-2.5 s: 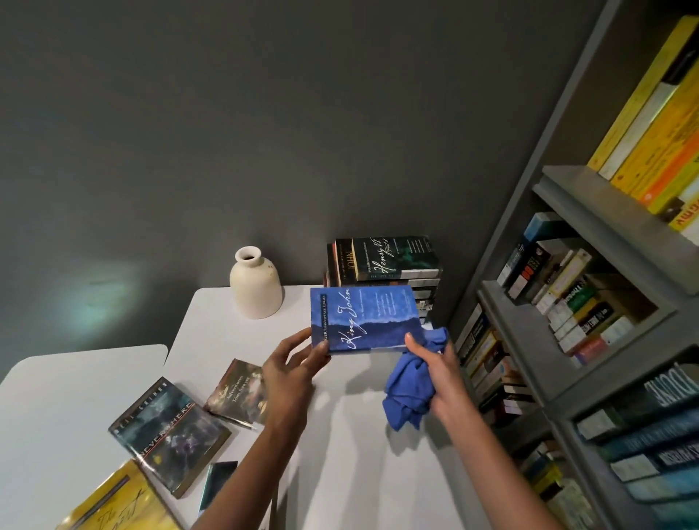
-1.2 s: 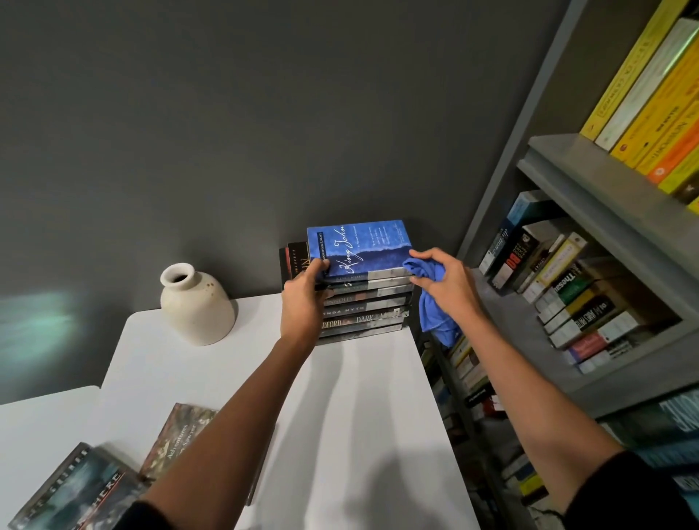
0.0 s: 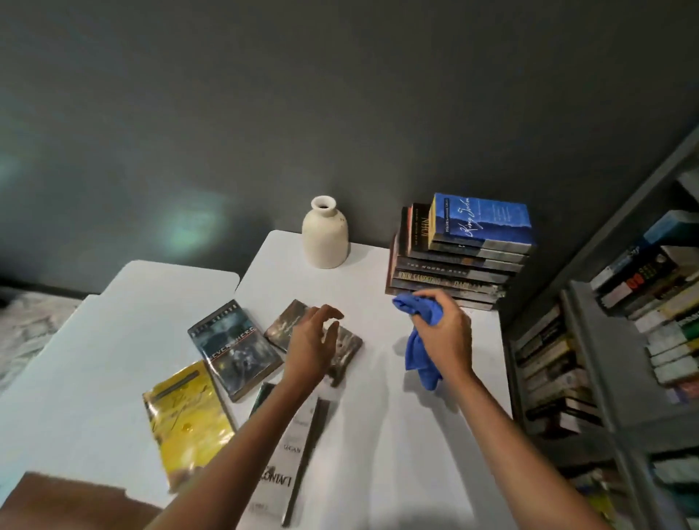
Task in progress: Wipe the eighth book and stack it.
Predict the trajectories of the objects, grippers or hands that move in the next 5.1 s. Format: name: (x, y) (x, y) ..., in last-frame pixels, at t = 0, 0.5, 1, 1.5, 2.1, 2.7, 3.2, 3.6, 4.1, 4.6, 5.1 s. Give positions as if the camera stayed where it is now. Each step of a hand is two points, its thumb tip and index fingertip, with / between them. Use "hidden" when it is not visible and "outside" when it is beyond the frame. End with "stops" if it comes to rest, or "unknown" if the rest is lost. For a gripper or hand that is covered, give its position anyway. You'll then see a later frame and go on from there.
blue cloth: (421, 339) (293, 413) (266, 395) (283, 368) (355, 392) (379, 361) (370, 411) (371, 421) (397, 404) (360, 409) (371, 381)
dark Neverwhere book: (234, 349) (234, 349) (232, 348) (234, 324) (292, 357) (339, 370) (358, 362) (357, 362) (361, 367) (377, 363) (366, 352)
left hand: (334, 320)/(341, 314) (182, 352)/(188, 346) (201, 306)/(207, 338) (185, 281)/(221, 304) (250, 312)/(270, 324) (295, 335)/(309, 337) (308, 334)/(320, 335) (304, 332)/(320, 334) (306, 328)/(325, 334) (305, 326)/(345, 341) (313, 330)/(331, 330)
right hand: (414, 314)/(416, 300) (277, 376)/(286, 373) (258, 358)/(269, 360) (275, 325)/(282, 322) (353, 336)/(363, 324) (358, 353)/(362, 337) (355, 356)/(355, 343) (340, 368)/(337, 350) (369, 359)/(364, 346) (319, 359)/(311, 347) (348, 321)/(343, 306)

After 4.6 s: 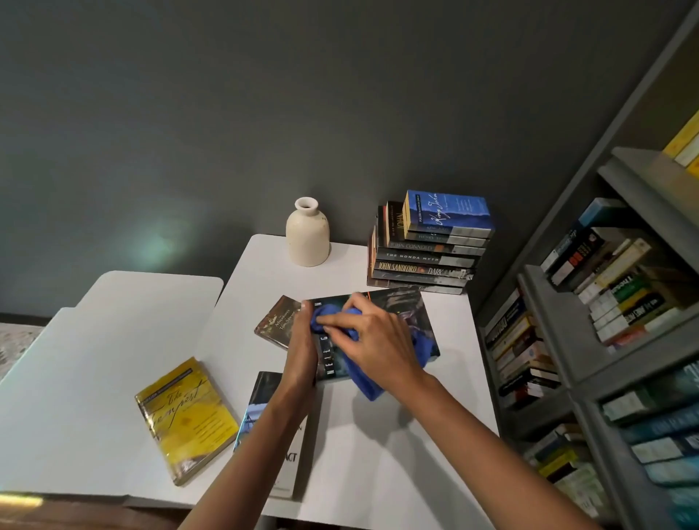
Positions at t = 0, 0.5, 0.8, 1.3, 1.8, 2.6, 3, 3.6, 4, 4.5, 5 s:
blue cloth: (363, 366) (369, 343) (379, 336) (403, 325) (362, 376) (376, 366) (351, 346) (351, 328) (397, 306) (416, 318) (411, 319)
dark Neverwhere book: (371, 331) (361, 324) (358, 320) (349, 314) (357, 303) (351, 299) (366, 292) (373, 303) (333, 292) (342, 304) (355, 319)
left hand: (307, 301)/(342, 315) (313, 305)/(328, 308) (309, 297)/(322, 305) (291, 297)/(309, 305) (298, 292)/(320, 303) (293, 287)/(313, 294) (301, 282)/(322, 293) (317, 278)/(332, 288) (278, 272)/(301, 279) (289, 283)/(308, 287) (318, 272)/(324, 298)
right hand: (324, 326)/(315, 318) (346, 293)/(339, 282) (359, 284)/(357, 273) (396, 278)/(394, 269) (330, 346)/(319, 336) (351, 339)/(342, 329) (322, 299)/(315, 294) (328, 280)/(322, 267) (373, 327)/(380, 275) (395, 307)/(383, 279) (396, 290)/(395, 277)

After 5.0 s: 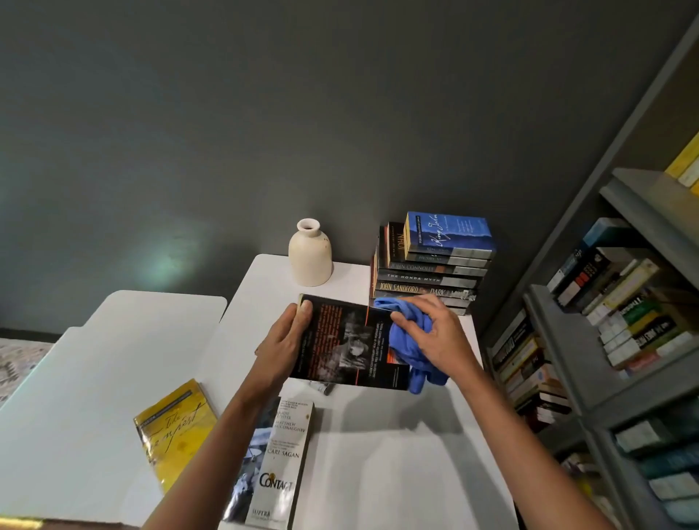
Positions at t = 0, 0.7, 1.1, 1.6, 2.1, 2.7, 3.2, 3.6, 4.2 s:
blue cloth: (408, 344) (370, 334) (374, 351) (358, 376) (392, 368) (358, 333) (354, 386) (370, 354) (344, 413)
dark Neverwhere book: (352, 344) (355, 338) (351, 332) (350, 333) (340, 326) (371, 326) (377, 348) (365, 345) (368, 344)
left hand: (313, 297)/(320, 322) (312, 293)/(329, 310) (299, 295)/(323, 304) (294, 302)/(318, 308) (286, 300)/(309, 306) (311, 304)/(341, 308) (303, 306)/(346, 324) (312, 311)/(323, 330) (309, 318)/(332, 328)
right hand: (392, 315)/(393, 300) (360, 316)/(359, 295) (364, 321)/(359, 303) (348, 346)/(342, 317) (384, 339)/(383, 315) (347, 339)/(342, 313) (331, 360)/(315, 341) (356, 309)/(355, 301) (322, 385)/(307, 370)

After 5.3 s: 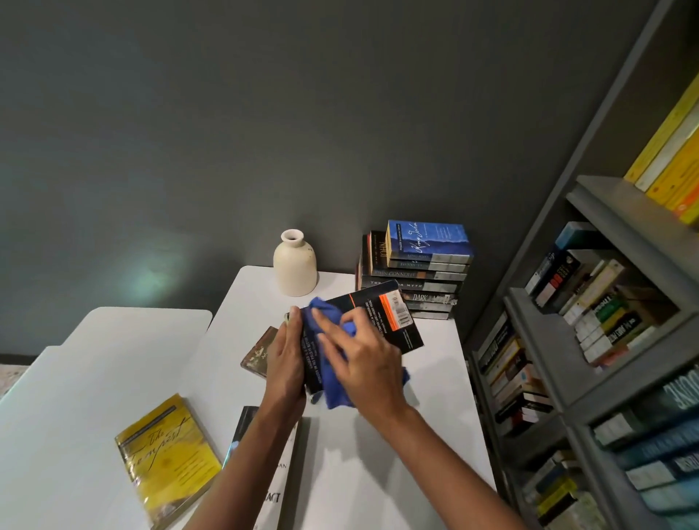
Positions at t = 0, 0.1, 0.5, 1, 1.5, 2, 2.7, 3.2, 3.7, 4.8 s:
blue cloth: (332, 361) (371, 341) (423, 360) (427, 362) (443, 377) (430, 342) (455, 366) (503, 282) (500, 277) (485, 278)
dark Neverwhere book: (360, 331) (349, 334) (349, 338) (353, 340) (383, 325) (382, 328) (382, 311) (431, 223) (433, 230) (431, 231)
left hand: (298, 309)/(321, 314) (297, 309)/(319, 312) (292, 300)/(313, 310) (293, 302)/(326, 333) (329, 313)/(329, 300) (361, 335)/(373, 330) (361, 319)/(363, 310) (397, 222)/(399, 227) (408, 225)/(392, 231) (400, 256)/(402, 224)
right hand: (321, 332)/(316, 304) (365, 309)/(364, 285) (392, 314)/(389, 318) (403, 348)/(396, 314) (459, 313)/(432, 336) (435, 308)/(442, 309) (448, 290)/(433, 325) (477, 226)/(476, 249) (480, 238)/(498, 259) (464, 254)/(470, 235)

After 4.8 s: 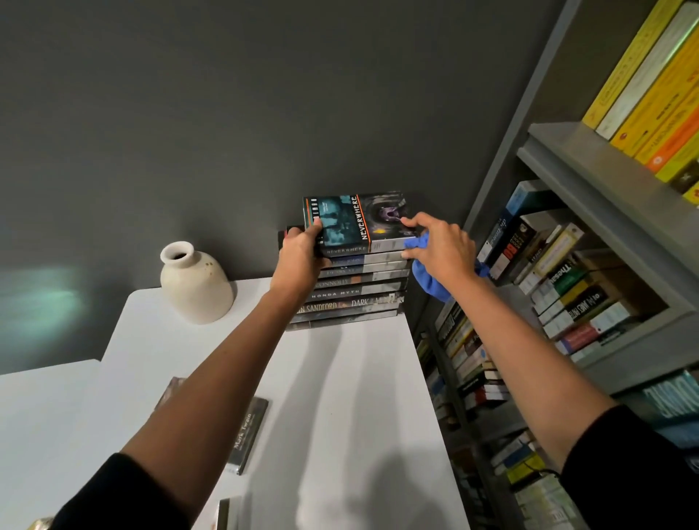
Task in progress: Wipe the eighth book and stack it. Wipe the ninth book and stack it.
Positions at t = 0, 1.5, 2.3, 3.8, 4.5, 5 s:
blue cloth: (431, 276) (269, 509) (273, 503) (349, 474) (338, 513) (293, 437)
brown Tom Sawyer book: (240, 429) (207, 421) (200, 420) (265, 453) stops
left hand: (323, 263)/(320, 220) (123, 467)/(129, 446) (115, 457)/(129, 451) (178, 441)/(203, 435) (177, 446)/(193, 461) (185, 447)/(202, 464)
right hand: (403, 249)/(407, 223) (228, 466)/(246, 457) (249, 455)/(257, 431) (322, 443)/(319, 424) (298, 471)/(290, 445) (274, 452)/(275, 436)

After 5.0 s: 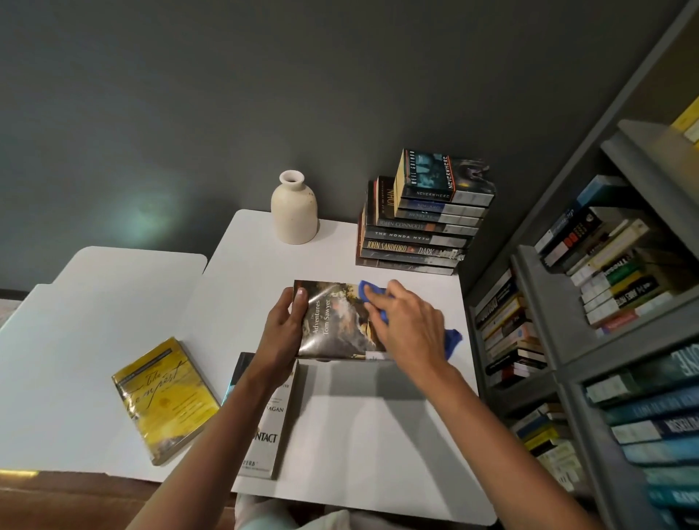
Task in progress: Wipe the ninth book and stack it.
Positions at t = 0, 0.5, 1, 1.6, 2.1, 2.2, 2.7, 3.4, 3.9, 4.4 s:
blue cloth: (379, 304) (361, 321) (385, 353) (364, 346) (362, 353) (365, 359) (389, 335) (375, 353) (373, 354) (340, 353)
brown Tom Sawyer book: (347, 321) (354, 322) (347, 332) (345, 327) (341, 328) (343, 332) (353, 315) (349, 302) (367, 289) (387, 303)
left hand: (305, 289)/(313, 304) (307, 288)/(321, 297) (305, 292)/(321, 304) (313, 281)/(341, 293) (305, 279)/(340, 292) (304, 282)/(342, 296) (310, 281)/(323, 296) (287, 278)/(306, 286) (302, 275)/(331, 276) (307, 279)/(350, 296)
right hand: (364, 309)/(365, 301) (340, 331)/(333, 311) (362, 311)/(352, 294) (331, 302)/(318, 281) (328, 310)/(313, 292) (331, 316)/(316, 299) (370, 298)/(364, 278) (362, 334)/(356, 311) (360, 334)/(349, 309) (321, 310)/(313, 286)

